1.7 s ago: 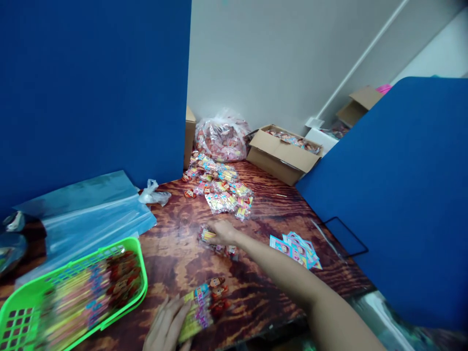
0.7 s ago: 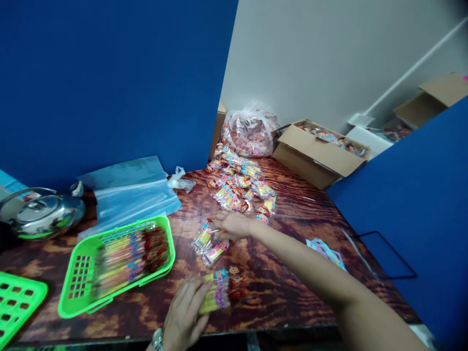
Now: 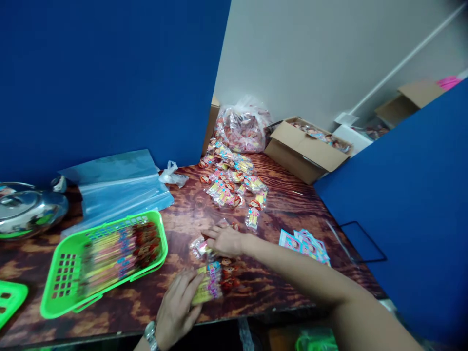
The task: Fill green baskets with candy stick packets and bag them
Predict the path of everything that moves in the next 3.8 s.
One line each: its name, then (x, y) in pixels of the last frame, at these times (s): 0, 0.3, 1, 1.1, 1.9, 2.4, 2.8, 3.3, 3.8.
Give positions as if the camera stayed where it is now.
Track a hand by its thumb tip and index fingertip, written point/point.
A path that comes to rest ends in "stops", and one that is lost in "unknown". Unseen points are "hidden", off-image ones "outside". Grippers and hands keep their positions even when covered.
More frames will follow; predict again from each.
small bunch of candy stick packets: (208, 244) (214, 244) (241, 237) (256, 224) (233, 244) (225, 245) (223, 250) (206, 255) (209, 253)
right hand: (215, 254)/(208, 245) (223, 252)/(217, 240) (234, 245)/(231, 231) (246, 233)/(245, 224) (229, 248)/(223, 240) (221, 252)/(216, 242) (222, 254)/(216, 244) (197, 270)/(186, 242) (212, 263)/(206, 243)

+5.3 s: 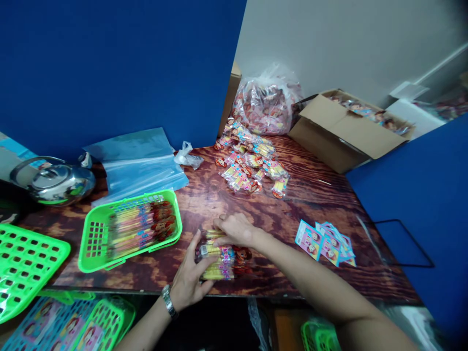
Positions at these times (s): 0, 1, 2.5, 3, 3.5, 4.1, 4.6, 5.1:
small bunch of candy stick packets: hidden hidden (226, 211) (226, 209) (241, 202) (228, 215) stops
left hand: (210, 274)/(218, 256) (210, 272)/(217, 253) (210, 269)/(222, 242) stops
right hand: (214, 246)/(217, 228) (222, 253)/(218, 237) (229, 208)/(228, 193) (228, 218)/(225, 210) (237, 195)/(240, 196) (235, 219)/(233, 214) (232, 212)/(234, 209) (232, 209)/(235, 207)

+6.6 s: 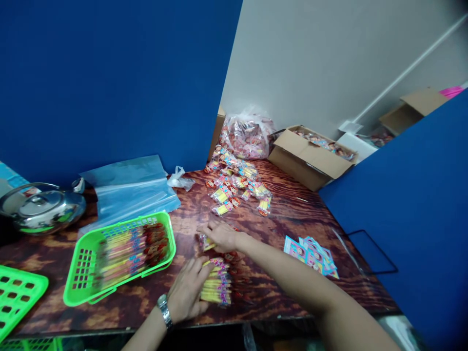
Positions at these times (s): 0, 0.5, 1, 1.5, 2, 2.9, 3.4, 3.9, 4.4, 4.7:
green plastic basket: (121, 257) (121, 257) (121, 257) (121, 257) (121, 257) (121, 257) (121, 257) (127, 260) (165, 257) (170, 243)
large stack of candy stick packets: (219, 282) (219, 280) (220, 280) (218, 281) (220, 279) (214, 269) (215, 268) (225, 251) (222, 237) (181, 241)
small bunch of candy stick packets: (213, 242) (225, 213) (223, 221) (215, 247) (213, 254) hidden hidden hidden hidden hidden
left hand: (204, 299)/(215, 266) (202, 301)/(216, 265) (205, 300)/(216, 266) (207, 297)/(214, 265) (208, 297)/(213, 265) (206, 291)/(198, 245) (130, 301)/(140, 271) (113, 309)/(138, 290) (153, 315)/(164, 297) (186, 281)/(191, 272)
right hand: (214, 249)/(200, 231) (231, 220)/(224, 214) (223, 230)/(216, 219) (212, 258)/(201, 241) (207, 256)/(201, 246) (219, 305)/(198, 256) (222, 290)/(193, 249) (221, 263)/(216, 216) (214, 246)/(215, 197) (178, 260)/(172, 198)

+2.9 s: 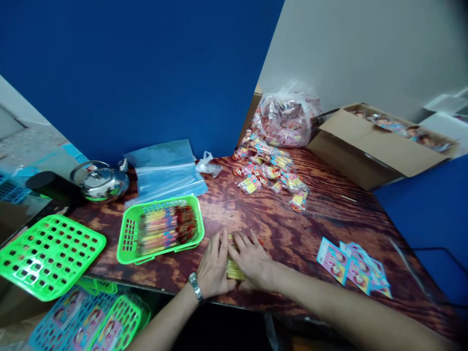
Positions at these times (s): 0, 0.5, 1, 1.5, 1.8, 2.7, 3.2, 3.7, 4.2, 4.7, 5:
green plastic basket: (162, 229) (162, 229) (163, 235) (195, 239) (200, 226) (197, 230) (199, 229) stops
large stack of candy stick packets: (240, 257) (241, 257) (254, 243) (254, 229) (212, 228) (195, 223) stops
left hand: (230, 275)/(226, 232) (167, 272)/(175, 248) (153, 274)/(171, 262) (185, 288)/(194, 275) (215, 264)/(219, 257) (189, 264)/(199, 255) (189, 263)/(198, 255) (193, 260)/(198, 251) (191, 259)/(197, 250) (195, 255)/(199, 245) (201, 253)/(201, 241)
right hand: (243, 291)/(223, 241) (247, 279)/(219, 234) (249, 254)/(245, 206) (246, 238)/(247, 186) (209, 245)/(204, 183) (191, 240)/(179, 195) (194, 238)/(180, 196) (196, 233)/(184, 190) (197, 230)/(180, 200) (190, 229)/(189, 207) (193, 223)/(192, 202)

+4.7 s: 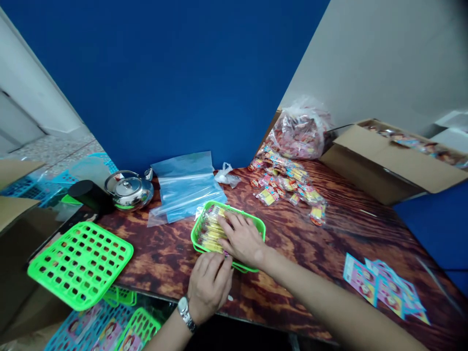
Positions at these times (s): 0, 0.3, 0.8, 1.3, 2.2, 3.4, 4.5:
green plastic basket: (228, 237) (228, 237) (228, 237) (228, 237) (221, 237) (223, 247) (217, 253)
large stack of candy stick packets: (222, 232) (224, 231) (224, 232) (227, 232) (222, 236) (222, 242) (218, 250)
small bunch of candy stick packets: hidden hidden hidden hidden (314, 199) (273, 243) (271, 247)
left hand: (227, 268)/(231, 257) (235, 267)/(233, 253) (235, 256)/(236, 249) (244, 245)/(234, 211) (231, 250)/(233, 222) (230, 268)/(218, 243) (239, 261)/(246, 237)
right hand: (218, 240)/(216, 218) (222, 234)/(219, 213) (232, 257)/(218, 218) (241, 255)/(230, 215) (301, 197)/(308, 188) (234, 205)/(229, 202) (271, 227)/(261, 221)

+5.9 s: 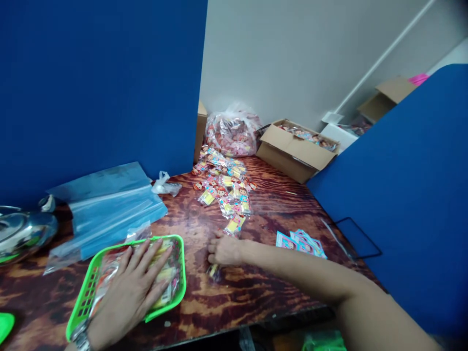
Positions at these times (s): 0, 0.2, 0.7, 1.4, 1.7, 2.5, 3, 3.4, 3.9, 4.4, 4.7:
small bunch of candy stick packets: (219, 260) (223, 261) (228, 243) (227, 245) (233, 249) (214, 256) (223, 236) (213, 223) (216, 201) (209, 210) (213, 224)
right hand: (214, 261)/(215, 258) (216, 277)/(214, 268) (225, 258)/(229, 250) (226, 251)/(223, 243) (225, 247)/(229, 242) (203, 256)/(200, 237) (217, 228)/(220, 224) (214, 232)/(209, 221) (216, 210)/(210, 203) (211, 214)/(208, 213) (215, 226)/(205, 218)

